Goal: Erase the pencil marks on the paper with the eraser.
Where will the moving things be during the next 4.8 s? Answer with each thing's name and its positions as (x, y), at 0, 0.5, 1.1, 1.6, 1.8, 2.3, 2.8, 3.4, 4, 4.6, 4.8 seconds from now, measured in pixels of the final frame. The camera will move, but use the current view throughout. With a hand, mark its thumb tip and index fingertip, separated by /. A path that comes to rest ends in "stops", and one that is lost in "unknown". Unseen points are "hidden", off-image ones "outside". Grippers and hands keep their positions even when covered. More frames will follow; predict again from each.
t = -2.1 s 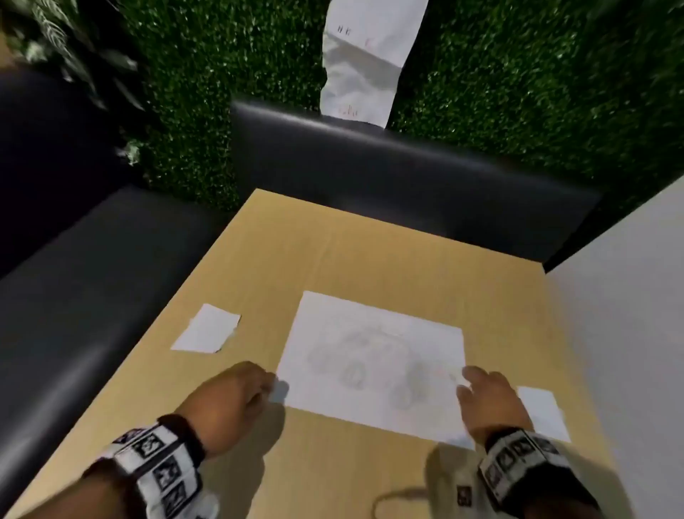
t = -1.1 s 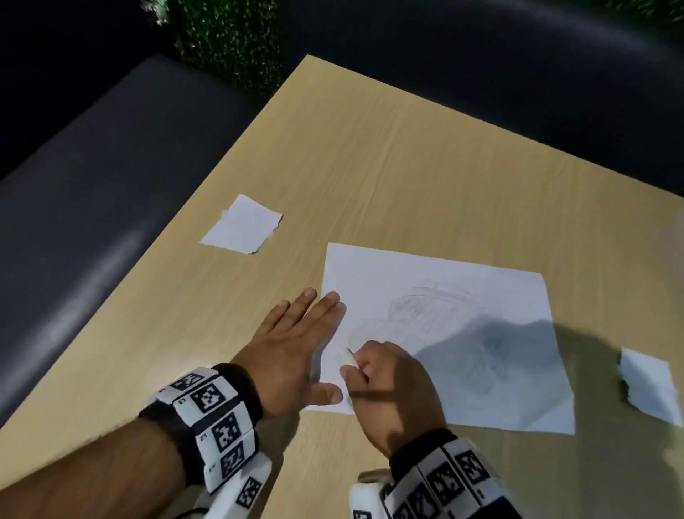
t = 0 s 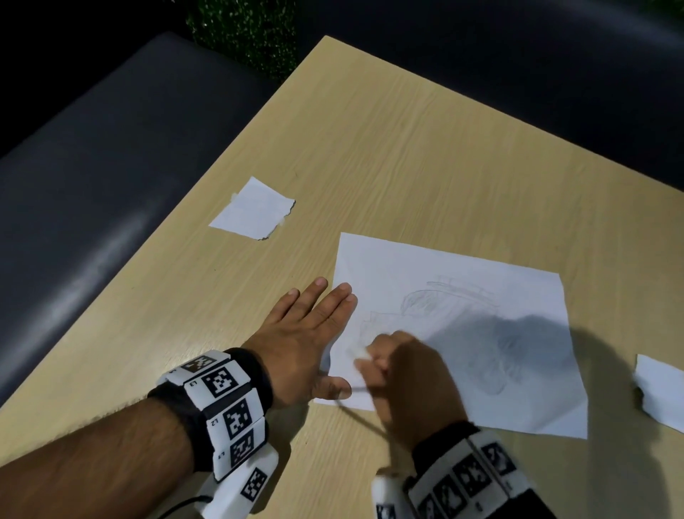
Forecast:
white paper sheet with pencil car drawing: (453, 332) (453, 332) (453, 332) (453, 332) (453, 332) (453, 332) (453, 332) (453, 332) (453, 332) (446, 326) (456, 315)
small white eraser: (362, 353) (362, 336) (388, 299) (371, 334) (396, 335) (408, 345) (398, 339) (391, 319) (434, 313) (400, 364) (435, 351)
left hand: (355, 381)/(351, 289) (354, 385)/(352, 289) (356, 380)/(351, 286) (354, 386)/(350, 287) (361, 385)/(350, 290) (360, 382)/(349, 285) (364, 386)/(353, 295) (361, 381)/(347, 297) (359, 392)/(348, 299) (386, 402)/(357, 315) (395, 403)/(385, 302)
right hand: (360, 356)/(377, 372) (358, 340)/(367, 350) (385, 304)/(396, 319) (364, 335)/(376, 348) (390, 337)/(405, 357) (408, 342)/(416, 362) (393, 338)/(405, 354) (385, 316)/(396, 330) (433, 316)/(441, 336) (394, 367)/(406, 377) (434, 348)/(438, 364)

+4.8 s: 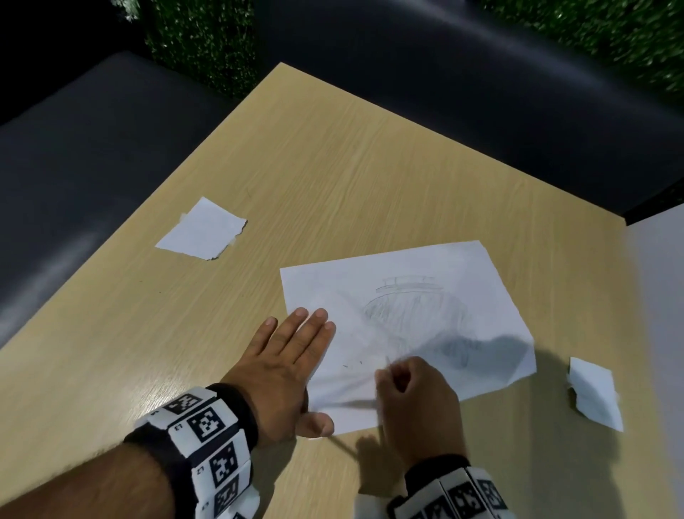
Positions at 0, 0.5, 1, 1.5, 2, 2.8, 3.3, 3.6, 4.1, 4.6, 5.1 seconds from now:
white paper sheet with pencil car drawing: (402, 327) (388, 339) (388, 339) (392, 349) (384, 361) stops
small white eraser: (384, 364) (377, 376) (407, 365) (397, 378) (383, 349) (355, 353) (337, 378) (380, 379) (342, 419) (368, 368) (352, 332)
left hand: (344, 419)/(334, 317) (344, 447)/(345, 329) (343, 452)/(345, 331) (348, 434)/(321, 319) (343, 430)/(306, 343) (341, 435)/(314, 326) (336, 428)/(310, 337) (340, 433)/(307, 342) (339, 436)/(310, 336) (342, 432)/(316, 325) (339, 455)/(297, 345)
right hand: (383, 361)/(386, 377) (373, 373)/(384, 391) (405, 360)/(411, 378) (395, 378)/(401, 394) (382, 348)/(387, 359) (358, 351)/(366, 365) (331, 380)/(345, 397) (375, 377)/(385, 393) (340, 415)/(355, 430) (362, 363)/(372, 379) (353, 333)/(362, 348)

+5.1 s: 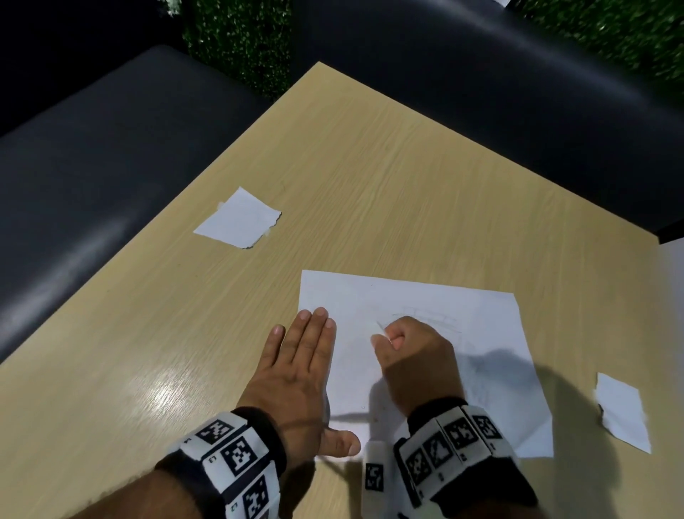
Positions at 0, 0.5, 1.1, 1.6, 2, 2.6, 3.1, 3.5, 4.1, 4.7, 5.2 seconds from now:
white paper sheet with pencil car drawing: (415, 364) (415, 364) (415, 364) (415, 364) (415, 364) (415, 364) (401, 400) (398, 393) stops
small white eraser: (381, 330) (379, 339) (382, 330) (399, 320) (399, 339) (405, 414) (371, 431) (375, 420) (396, 353) (379, 349) (399, 326)
left hand: (364, 450)/(323, 339) (362, 448)/(323, 339) (363, 445)/(321, 337) (363, 448)/(321, 338) (364, 444)/(320, 338) (364, 436)/(329, 326) (366, 471)/(339, 352) (369, 467)/(343, 344) (369, 468)/(342, 347) stops
right hand: (381, 331)/(390, 346) (374, 341)/(391, 362) (381, 332)/(392, 348) (396, 321)/(404, 337) (400, 339)/(412, 359) (401, 414)/(410, 427) (364, 433)/(364, 427) (370, 417)/(384, 435) (393, 353)/(404, 370) (374, 348)/(385, 363) (400, 326)/(411, 343)

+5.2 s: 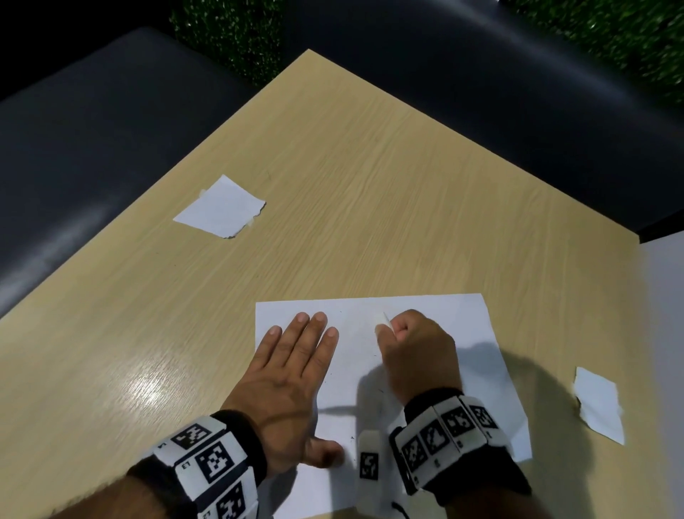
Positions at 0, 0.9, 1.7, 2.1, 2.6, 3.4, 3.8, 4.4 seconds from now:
white paper sheet with pencil car drawing: (381, 385) (381, 385) (405, 390) (417, 385) stops
small white eraser: (383, 320) (378, 349) (411, 399) (357, 406) (358, 398) (354, 409) (351, 419) (403, 408)
left hand: (349, 463)/(322, 344) (345, 469)/(320, 346) (342, 408)/(348, 313) (349, 440)/(330, 340) (354, 446)/(345, 325) (348, 452)/(326, 340) (348, 452)/(327, 340) (353, 447)/(345, 325)
right hand: (384, 320)/(395, 337) (374, 351)/(385, 372) (410, 400)/(409, 405) (347, 410)/(353, 411) (354, 398)/(366, 408) (347, 412)/(354, 417) (343, 433)/(358, 439) (399, 410)/(408, 425)

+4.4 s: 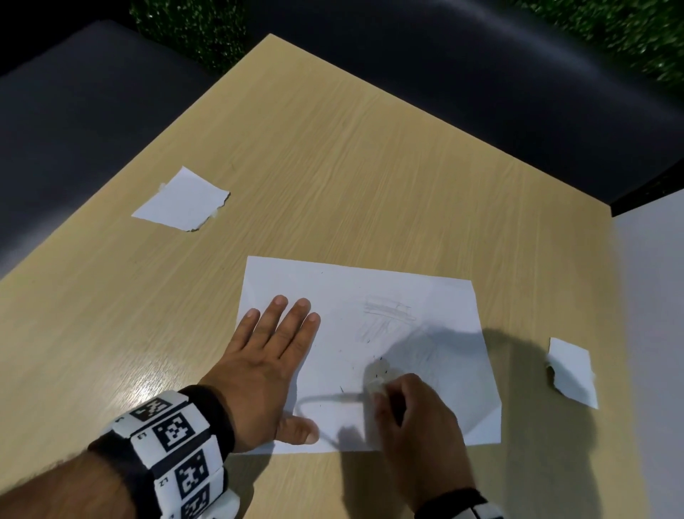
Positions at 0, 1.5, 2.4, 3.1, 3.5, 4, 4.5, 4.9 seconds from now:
white paper sheet with pencil car drawing: (361, 352) (361, 352) (361, 352) (389, 394) stops
small white eraser: (377, 388) (392, 321) (397, 342) (359, 356) (404, 319) (368, 334) (349, 357) (368, 350)
left hand: (327, 430)/(315, 310) (326, 436)/(298, 329) (329, 443)/(289, 343) (325, 428)/(305, 350) stops
right hand: (373, 390)/(382, 405) (391, 318)/(396, 333) (395, 338)/(397, 356) (355, 356)/(360, 366) (404, 317)/(410, 332) (365, 333)/(378, 351) (348, 354)/(362, 369) (369, 343)/(380, 357)

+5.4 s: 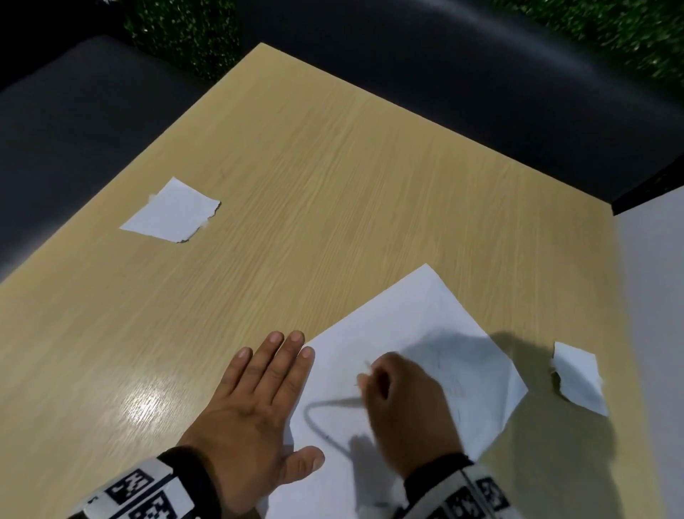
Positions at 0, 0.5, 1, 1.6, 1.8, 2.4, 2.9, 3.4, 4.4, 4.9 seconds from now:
white paper sheet with pencil car drawing: (384, 401) (384, 401) (384, 401) (384, 401) (365, 408) (337, 368) stops
small white eraser: (366, 369) (392, 349) (403, 337) (382, 349) (432, 394) (339, 421) (337, 404) (312, 396) (375, 319) (359, 322)
left hand: (321, 452)/(301, 359) (322, 449)/(301, 359) (322, 451)/(298, 361) (319, 453)/(299, 361) (296, 431)/(291, 338) (319, 461)/(292, 356) (321, 470)/(293, 355) (320, 464)/(290, 356) (318, 475)/(290, 359) (318, 478)/(290, 359)
right hand: (363, 365)/(380, 383) (390, 346)/(402, 368) (402, 334)/(415, 359) (381, 348)/(395, 370) (431, 391)/(440, 412) (334, 425)/(337, 425) (333, 409)/(339, 417) (302, 398)/(318, 408) (374, 320)/(388, 334) (358, 325)/(372, 339)

